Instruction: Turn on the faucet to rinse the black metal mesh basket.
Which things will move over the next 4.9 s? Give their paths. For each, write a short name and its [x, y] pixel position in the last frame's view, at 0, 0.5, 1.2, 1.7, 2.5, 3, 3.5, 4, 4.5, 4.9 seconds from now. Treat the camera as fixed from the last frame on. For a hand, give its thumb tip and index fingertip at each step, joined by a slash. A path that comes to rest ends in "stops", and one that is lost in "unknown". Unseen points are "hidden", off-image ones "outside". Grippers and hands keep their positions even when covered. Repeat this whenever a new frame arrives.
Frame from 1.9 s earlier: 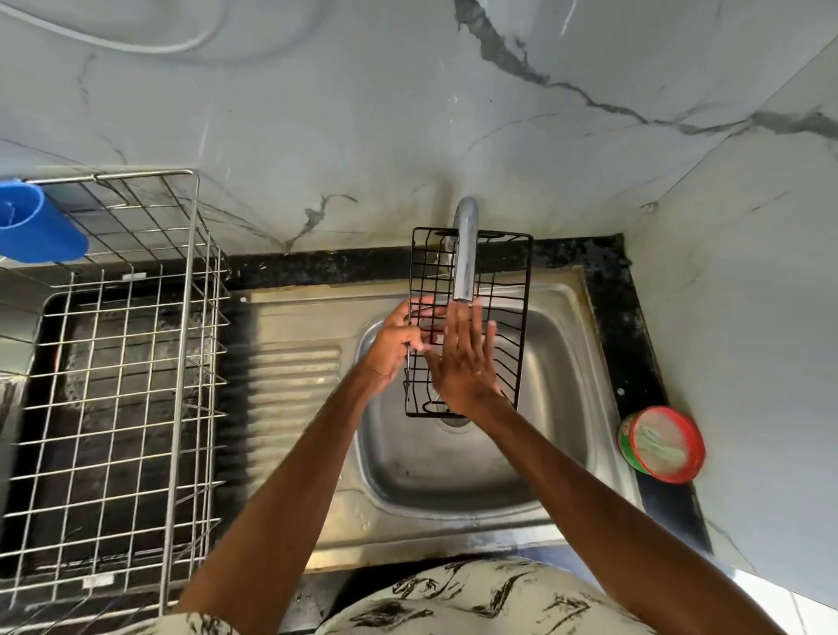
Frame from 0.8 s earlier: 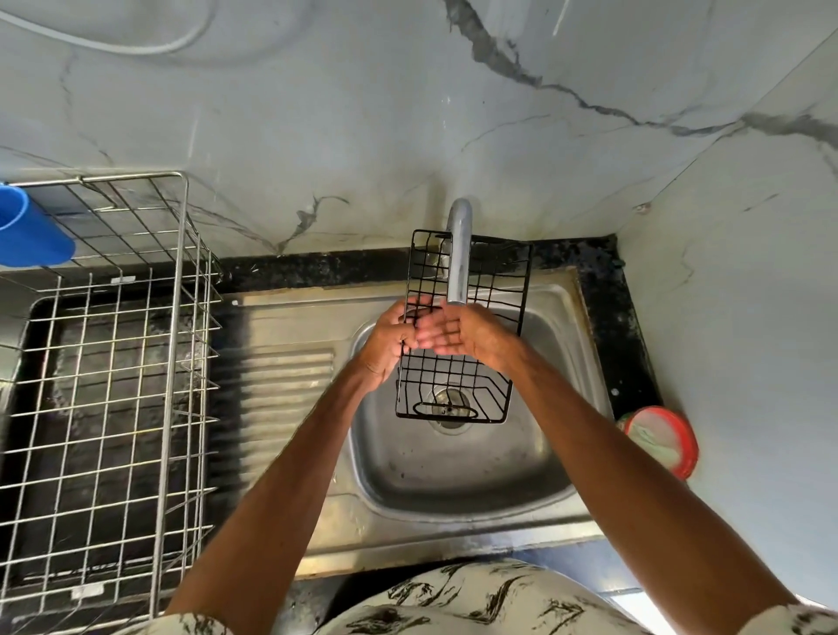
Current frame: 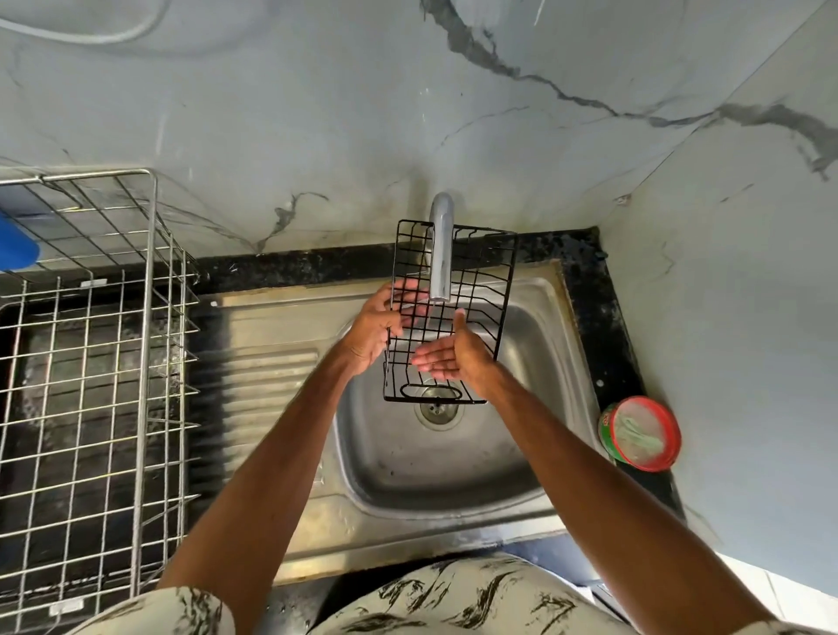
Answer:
black wire mesh basket: [448, 313] [451, 306] [431, 315] [413, 379] [391, 364] [393, 369] [397, 388] [408, 433] [447, 441] [456, 450]
left hand: [402, 339]/[419, 297] [406, 334]/[421, 290] [404, 348]/[403, 302] [414, 385]/[387, 351] [373, 359]/[353, 356] [377, 364]/[358, 358] [397, 376]/[369, 380] [428, 407]/[391, 407] [445, 434]/[432, 418] [468, 448]/[452, 421]
right hand: [459, 313]/[416, 359] [454, 306]/[413, 352] [433, 319]/[439, 340] [439, 322]/[426, 313] [441, 262]/[432, 268] [465, 247]/[457, 267] [423, 363]/[435, 344] [421, 445]/[412, 422] [493, 390]/[480, 412] [511, 399]/[500, 429]

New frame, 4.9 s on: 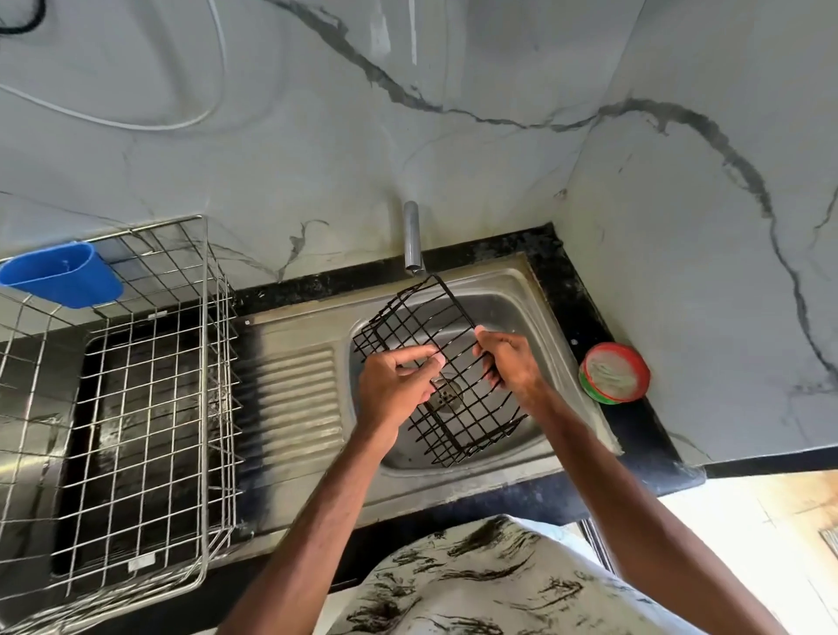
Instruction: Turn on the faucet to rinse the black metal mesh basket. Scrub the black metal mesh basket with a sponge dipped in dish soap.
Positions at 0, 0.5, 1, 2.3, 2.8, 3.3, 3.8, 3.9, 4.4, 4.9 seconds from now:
black wire mesh basket: [439, 372] [474, 348] [491, 338] [499, 343] [515, 345] [512, 352] [520, 355] [518, 356] stops
pale green sponge scrap: [611, 376] [611, 376] [611, 376] [611, 376] [605, 372] [598, 369] [607, 371] [602, 369] [598, 368] [601, 360]
left hand: [443, 359]/[431, 348] [471, 337]/[456, 349] [399, 312]/[403, 344] [496, 339]/[463, 321] [498, 342]/[480, 341] [502, 357]/[472, 350] [514, 356]/[484, 351] [509, 361]/[484, 354] [504, 358]/[480, 354] [500, 358]/[480, 356]
right hand: [477, 330]/[472, 355] [489, 330]/[481, 340] [521, 296]/[522, 325] [527, 301]/[522, 302] [563, 303]/[562, 305] [594, 374]/[610, 354] [604, 369]/[616, 353] [596, 366]/[614, 350] [602, 371]/[622, 347] [598, 368]/[609, 354]

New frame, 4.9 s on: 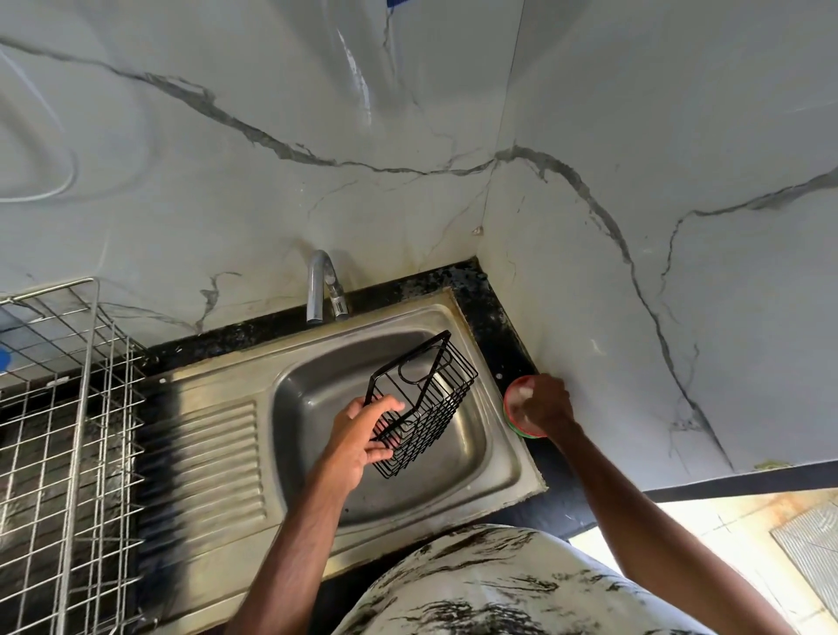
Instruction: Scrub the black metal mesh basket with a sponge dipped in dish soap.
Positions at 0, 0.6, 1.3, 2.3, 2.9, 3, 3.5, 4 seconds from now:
pale green sponge scrap: [524, 394] [540, 390] [540, 386] [542, 393] [541, 388] [536, 391] [541, 394] [533, 391]
right hand: [518, 403]/[530, 387] [535, 397]/[541, 382] [548, 383]/[536, 374] [534, 409]/[550, 398] [531, 390]/[531, 389] [525, 376]/[534, 399] [549, 357]/[537, 389] [538, 362]/[527, 385]

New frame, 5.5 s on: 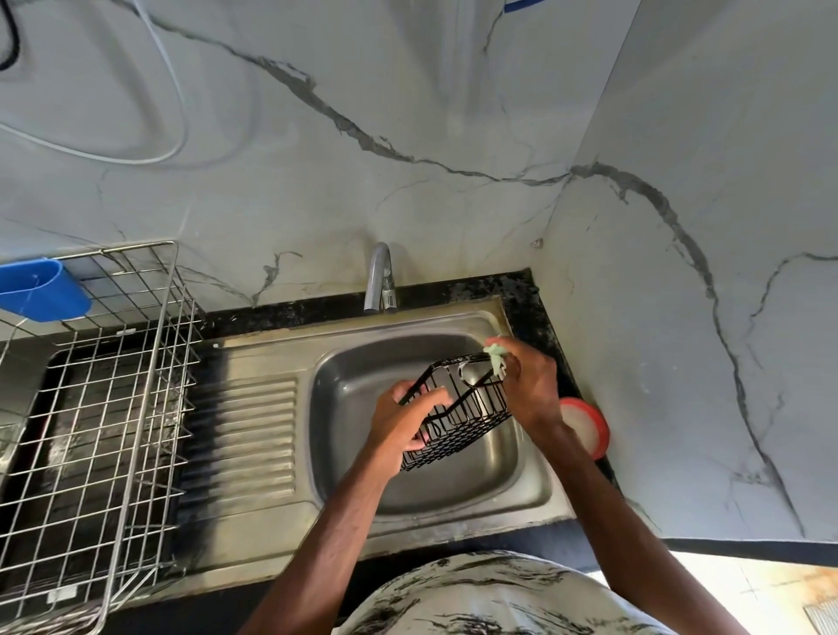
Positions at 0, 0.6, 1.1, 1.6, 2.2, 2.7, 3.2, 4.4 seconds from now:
pale green sponge scrap: [496, 357] [495, 350] [508, 352] [447, 384] [493, 375] [471, 377] [458, 358] [472, 371]
left hand: [453, 397]/[438, 390] [450, 391]/[440, 382] [443, 392]/[429, 380] [431, 365]/[422, 370] [429, 374]/[431, 383] [436, 377]/[433, 381] [447, 380]/[435, 372] [435, 385]/[436, 391]
right hand: [511, 354]/[491, 337] [512, 353]/[488, 333] [520, 350]/[502, 331] [477, 392]/[442, 379] [520, 368]/[490, 353] [487, 366]/[465, 359] [470, 348]/[451, 340] [496, 372]/[470, 362]

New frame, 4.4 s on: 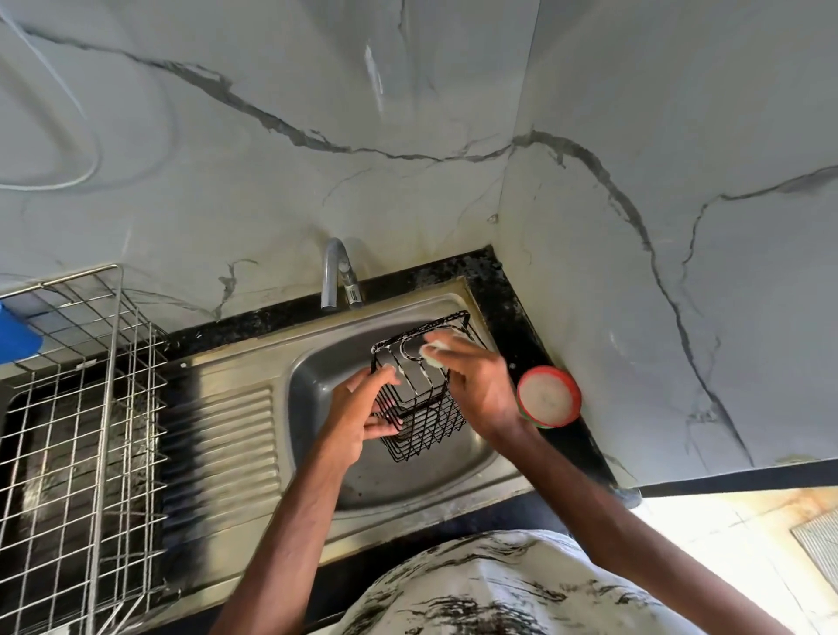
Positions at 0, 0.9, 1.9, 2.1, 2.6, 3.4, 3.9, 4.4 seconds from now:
black wire mesh basket: [423, 386] [422, 388] [421, 377] [422, 382] [415, 382] [391, 374] [409, 381] [417, 394]
pale green sponge scrap: [432, 354] [461, 334] [402, 354] [390, 361] [428, 353] [427, 330] [394, 364] [395, 389]
left hand: [399, 373]/[402, 379] [393, 377]/[395, 378] [387, 346]/[384, 361] [382, 349]/[384, 367] [392, 362]/[393, 371] [343, 372]/[350, 373] [396, 373]/[352, 363] [394, 401]/[376, 392]
right hand: [456, 352]/[430, 345] [485, 327]/[458, 310] [432, 360]/[399, 351] [421, 371]/[387, 359] [446, 345]/[427, 336] [447, 341]/[426, 336] [408, 369]/[392, 357] [420, 389]/[398, 374]

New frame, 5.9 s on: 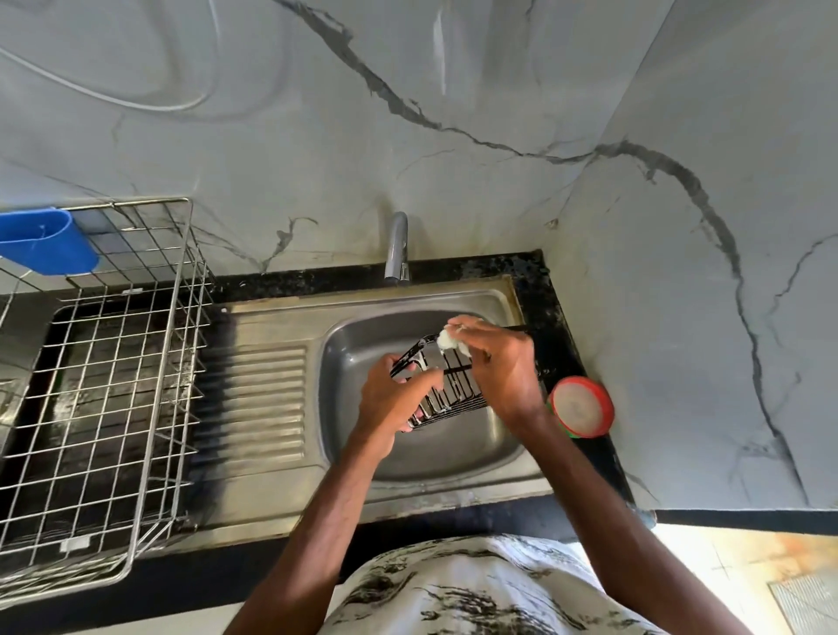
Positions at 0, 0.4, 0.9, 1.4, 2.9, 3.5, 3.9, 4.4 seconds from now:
black wire mesh basket: [452, 374] [448, 387] [418, 381] [409, 377] [398, 372] [405, 385] [419, 371] [426, 383]
pale green sponge scrap: [452, 340] [407, 362] [470, 354] [442, 349] [411, 369] [454, 341] [416, 332] [384, 342]
left hand: [441, 380]/[417, 365] [421, 376]/[403, 362] [391, 386]/[378, 363] [389, 382]/[374, 366] [362, 373]/[352, 376] [365, 398]/[357, 376] [366, 383]/[364, 380] [380, 387]/[375, 364]
right hand: [475, 340]/[453, 329] [428, 367]/[402, 352] [496, 362]/[473, 337] [450, 356]/[441, 336] [440, 374]/[406, 359] [471, 341]/[451, 335] [414, 346]/[384, 334] [406, 349]/[376, 337]

